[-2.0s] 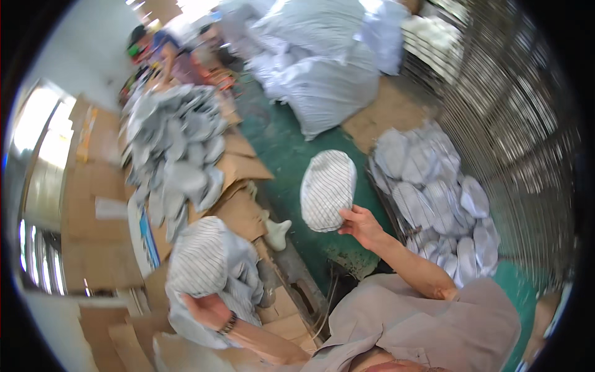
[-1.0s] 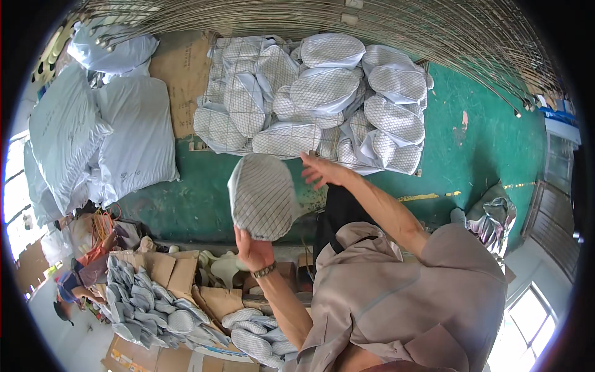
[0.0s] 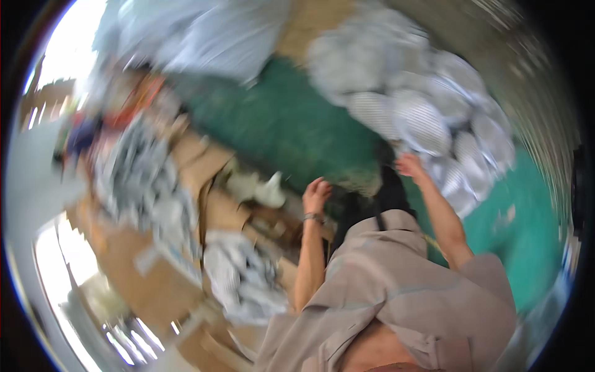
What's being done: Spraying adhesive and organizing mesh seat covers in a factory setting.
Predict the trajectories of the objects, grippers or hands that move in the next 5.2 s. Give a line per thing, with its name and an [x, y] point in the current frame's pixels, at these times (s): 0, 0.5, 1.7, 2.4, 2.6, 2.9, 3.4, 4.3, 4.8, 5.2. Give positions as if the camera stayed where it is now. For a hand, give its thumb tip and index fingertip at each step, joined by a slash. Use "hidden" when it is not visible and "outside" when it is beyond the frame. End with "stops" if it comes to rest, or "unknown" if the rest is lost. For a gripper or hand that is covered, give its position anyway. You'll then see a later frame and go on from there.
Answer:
white mesh seat cover: [420, 123] [420, 123] [420, 123] [420, 123] [423, 121] [410, 110] [414, 102] stops
white mesh seat cover: hidden [214, 275] [421, 111] [418, 142] [389, 133] [378, 153] [446, 160] [441, 148] stops
white mesh seat cover: hidden hidden hidden hidden hidden hidden hidden hidden [221, 285] [195, 287]
left hand: [323, 182]/[322, 178] [247, 286]/[245, 289] [245, 285]/[251, 280] [401, 150]/[402, 143] [387, 152]/[376, 138] [379, 168]/[368, 151] [435, 176]/[440, 153] [320, 184]/[310, 182] [241, 294]/[229, 301] [192, 303]/[190, 305]
right hand: [400, 158]/[399, 159] [306, 205]/[309, 198] [432, 108]/[434, 105] [429, 160]/[422, 157] [439, 142]/[445, 145] [427, 114]/[429, 118] [471, 151]/[469, 152] [411, 97]/[415, 87] [362, 177]/[357, 165] [309, 209]/[304, 200]

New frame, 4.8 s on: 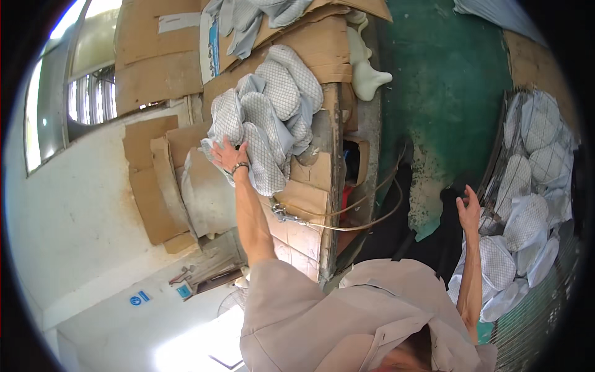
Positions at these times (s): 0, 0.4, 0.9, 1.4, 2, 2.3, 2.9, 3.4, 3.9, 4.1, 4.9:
white mesh seat cover: [226, 116] [190, 100] [514, 173] [527, 286] hidden hidden hidden hidden hidden [528, 283] [528, 283]
white mesh seat cover: [261, 160] [261, 160] [261, 160] [261, 160] [261, 160] [261, 160] [235, 150] [288, 93] [571, 173] hidden hidden
white mesh seat cover: hidden [225, 157] [225, 157] [225, 157] [225, 157] [225, 157] [215, 160] [219, 102] [527, 106] [555, 157] [555, 157]
left hand: [236, 142]/[217, 139] [172, 115]/[167, 115] [460, 220]/[476, 192] [457, 210]/[470, 193] [312, 157]/[306, 153] [254, 190]/[264, 193] [210, 188]/[214, 180] [199, 128]/[205, 110] [558, 167]/[553, 145] [519, 196]/[521, 168] [257, 137]/[250, 139]
right hand: [461, 199]/[468, 186] [418, 169]/[421, 153] [489, 178]/[500, 169] [523, 282]/[517, 283] [434, 162]/[436, 154] [297, 143]/[309, 137] [219, 153]/[232, 134] [252, 84]/[277, 50] unknown

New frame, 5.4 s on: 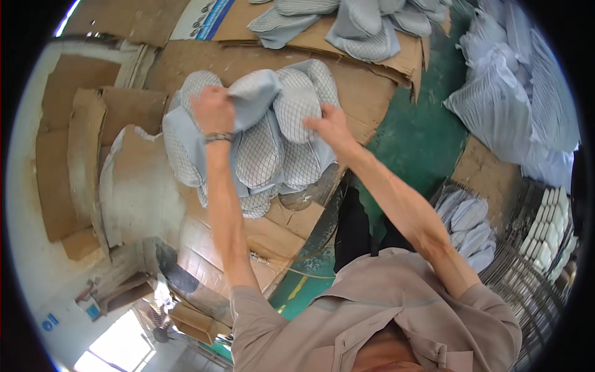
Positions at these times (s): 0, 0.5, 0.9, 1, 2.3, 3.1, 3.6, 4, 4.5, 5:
white mesh seat cover: [297, 104] [462, 94] [502, 213] [508, 229] [478, 249] stops
white mesh seat cover: [251, 96] [445, 114] [495, 187] [507, 203] [465, 227] stops
wire grid rack: hidden hidden hidden hidden hidden [453, 300] [428, 256] stops
left hand: [228, 99]/[226, 94] [331, 73]/[266, 35] [507, 171]/[508, 157] [523, 200]/[525, 188] [445, 254]/[453, 248] [432, 190]/[432, 186] [410, 184]/[408, 180] [406, 175]/[401, 166] [329, 171]/[322, 165] [190, 164]/[189, 183]
right hand: [306, 121]/[312, 115] [501, 172]/[492, 134] [527, 232]/[526, 226] [530, 248]/[528, 244] [459, 279]/[458, 280] [467, 348]/[471, 352] [419, 280]/[421, 279] [443, 253]/[443, 251] [424, 195]/[421, 186] [252, 145]/[257, 146]

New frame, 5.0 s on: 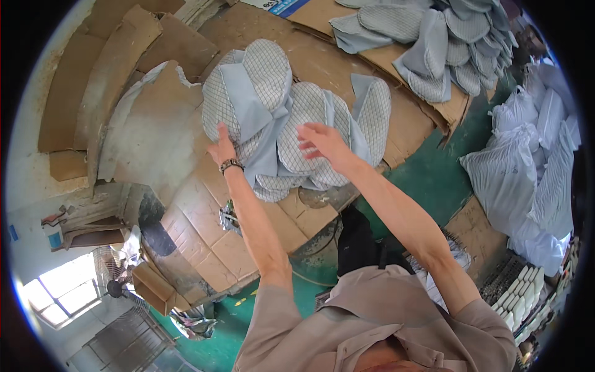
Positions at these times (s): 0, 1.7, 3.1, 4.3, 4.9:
white mesh seat cover: [303, 126] [455, 285] [449, 311] stops
white mesh seat cover: [267, 74] [488, 245] [464, 324] [457, 316] [457, 316]
white mesh seat cover: [231, 102] [516, 186] [484, 290] [467, 279] [459, 262]
left hand: [219, 124]/[207, 143] [541, 236]/[535, 199] [498, 306]/[493, 300] [469, 296]/[469, 286] [459, 282]/[459, 274]
right hand: [301, 128]/[300, 132] [470, 318]/[470, 313] [456, 317]/[449, 304] [443, 320]/[435, 311] [445, 297]/[441, 292]

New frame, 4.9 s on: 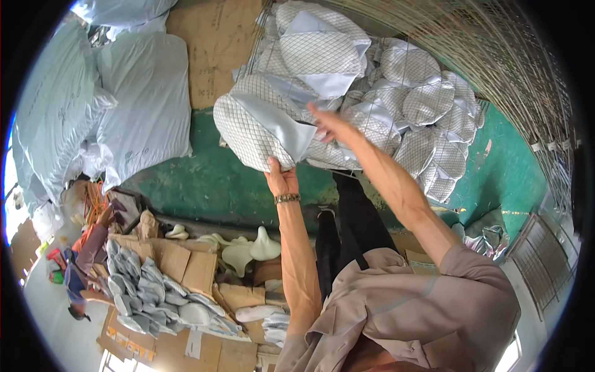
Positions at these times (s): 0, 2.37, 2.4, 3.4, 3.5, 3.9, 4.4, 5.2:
white mesh seat cover: [258, 133] [274, 131] stops
white mesh seat cover: hidden [277, 332] [283, 334] [243, 218] [268, 154] [357, 116] stops
white mesh seat cover: hidden hidden hidden hidden hidden hidden [274, 348] [284, 341]
left hand: [269, 157]/[265, 150] [293, 326]/[289, 331] [297, 330]/[293, 333] [264, 308]/[247, 301] [267, 300]/[250, 292] [279, 290]/[264, 281] [279, 301]/[271, 300] [298, 328]/[312, 325]
right hand: [309, 112]/[310, 119] [296, 264]/[293, 260] [294, 278]/[292, 275] [257, 236]/[252, 201] [294, 187]/[294, 148] [356, 113]/[361, 113] [321, 161]/[326, 161] [274, 321]/[272, 312]

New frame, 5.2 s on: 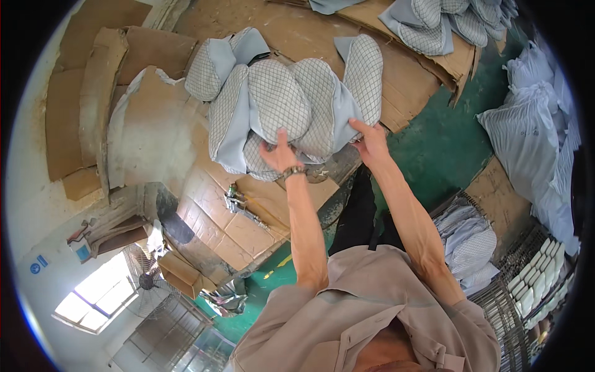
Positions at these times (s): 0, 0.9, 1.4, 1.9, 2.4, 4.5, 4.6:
white mesh seat cover: [363, 79] [400, 109] [475, 334] outside [421, 325] [416, 359] [416, 359]
white mesh seat cover: [319, 107] [308, 92] [450, 263] [428, 335] hidden hidden hidden
white mesh seat cover: [277, 100] [210, 88] [471, 250] [451, 323] [410, 287] stops
white mesh seat cover: [229, 118] hidden hidden hidden hidden [249, 201] [344, 227]
white mesh seat cover: [209, 69] hidden hidden hidden hidden [186, 161] [298, 128]
left hand: [281, 128]/[260, 143] [203, 100]/[171, 93] [452, 266]/[461, 225] [442, 337]/[452, 322] [378, 298]/[387, 290] [195, 311]/[196, 293] [231, 279]/[228, 266]
right hand: [351, 120]/[355, 114] [390, 126]/[391, 101] [447, 309]/[455, 294] [421, 355]/[424, 347] [403, 303]/[400, 303] [286, 326]/[298, 299] [348, 324]/[353, 310]

